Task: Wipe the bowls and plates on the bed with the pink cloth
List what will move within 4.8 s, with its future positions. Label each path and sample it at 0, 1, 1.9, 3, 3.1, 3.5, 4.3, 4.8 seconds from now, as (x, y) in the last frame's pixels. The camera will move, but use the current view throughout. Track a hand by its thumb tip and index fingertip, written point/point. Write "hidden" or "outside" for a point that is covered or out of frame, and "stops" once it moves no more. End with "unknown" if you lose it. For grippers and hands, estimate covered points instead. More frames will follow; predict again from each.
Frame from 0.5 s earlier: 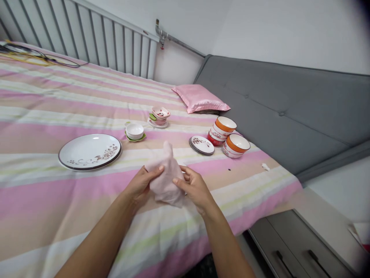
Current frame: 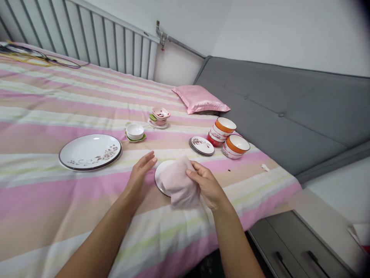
pink cloth: (182, 184) (177, 182) (174, 170) (168, 172) (167, 173) (178, 177) (173, 166) (175, 166)
left hand: (156, 159)/(155, 151) (178, 181)/(178, 188) (162, 167)/(158, 170) stops
right hand: (187, 170)/(181, 161) (185, 162)/(188, 158) (170, 173)/(175, 162) (162, 189)/(155, 177) (165, 191)/(156, 180) (179, 193)/(173, 179) (170, 167)/(171, 160) (156, 174)/(154, 169)

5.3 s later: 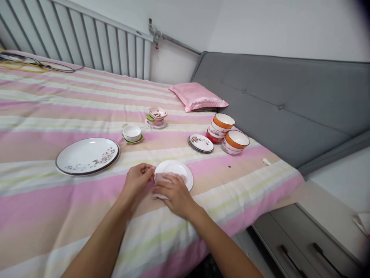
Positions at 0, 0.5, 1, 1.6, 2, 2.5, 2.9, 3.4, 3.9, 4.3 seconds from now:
pink cloth: (164, 181) (181, 184) (178, 170) (168, 167) (158, 180) (173, 190) (192, 192) (185, 169) (170, 164) (161, 170)
right hand: (159, 197)/(152, 193) (180, 197)/(172, 187) (175, 171)/(175, 163) (154, 172)/(153, 168) (148, 189)/(149, 185) (164, 207)/(162, 205) (188, 192)/(185, 189) (184, 167)/(183, 162) (166, 163)/(165, 160) (156, 175)/(156, 162)

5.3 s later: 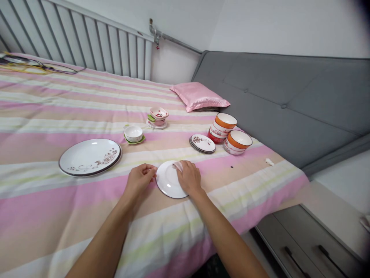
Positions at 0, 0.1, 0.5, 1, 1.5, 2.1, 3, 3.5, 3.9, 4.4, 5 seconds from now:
pink cloth: (179, 167) (182, 167) (188, 184) (178, 197) (160, 182) (173, 163) (189, 192) (164, 185) (160, 171) (176, 162) (190, 179)
right hand: (178, 168)/(180, 163) (182, 169)/(183, 165) (190, 188)/(190, 178) (185, 206)/(173, 196) (161, 183)/(156, 179) (178, 163)/(173, 162) (196, 199)/(186, 190) (167, 191)/(159, 190) (161, 171)/(159, 170) (178, 164)/(176, 161) (192, 182)/(190, 174)

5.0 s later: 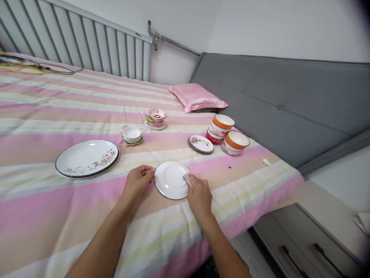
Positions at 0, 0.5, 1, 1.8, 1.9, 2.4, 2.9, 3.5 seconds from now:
pink cloth: (189, 180) (178, 195) (170, 172) (173, 181) (168, 179) (174, 169) (172, 180) (169, 169)
right hand: (191, 183)/(188, 175) (185, 201)/(175, 191) (171, 176)/(165, 171) (176, 188)/(166, 180) (173, 186)/(163, 177) (177, 170)/(172, 167) (175, 182)/(168, 182) (172, 170)/(168, 165)

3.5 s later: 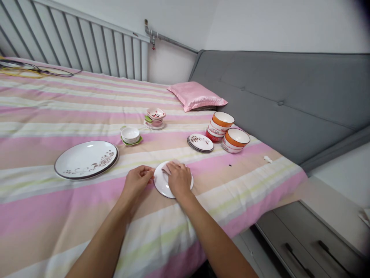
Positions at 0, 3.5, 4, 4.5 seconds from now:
pink cloth: (168, 168) (181, 182) (177, 180) (176, 176)
left hand: (155, 170)/(154, 172) (160, 169)/(156, 168) (166, 166)/(163, 166) (174, 155)/(174, 159)
right hand: (171, 170)/(167, 165) (192, 166)/(197, 166) (183, 170)/(193, 166) (185, 169)/(192, 165)

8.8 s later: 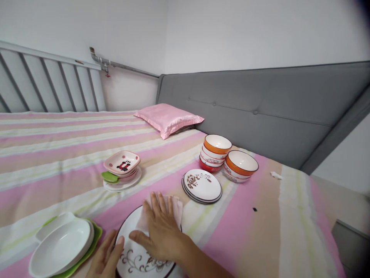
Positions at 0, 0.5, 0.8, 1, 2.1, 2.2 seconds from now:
pink cloth: (165, 212) (130, 238) (146, 258) (153, 259) (125, 257) (130, 267)
right hand: (133, 237)/(144, 201) (119, 274)/(116, 231) outside (163, 270)/(153, 263) (126, 271)/(120, 257) outside/(125, 269)

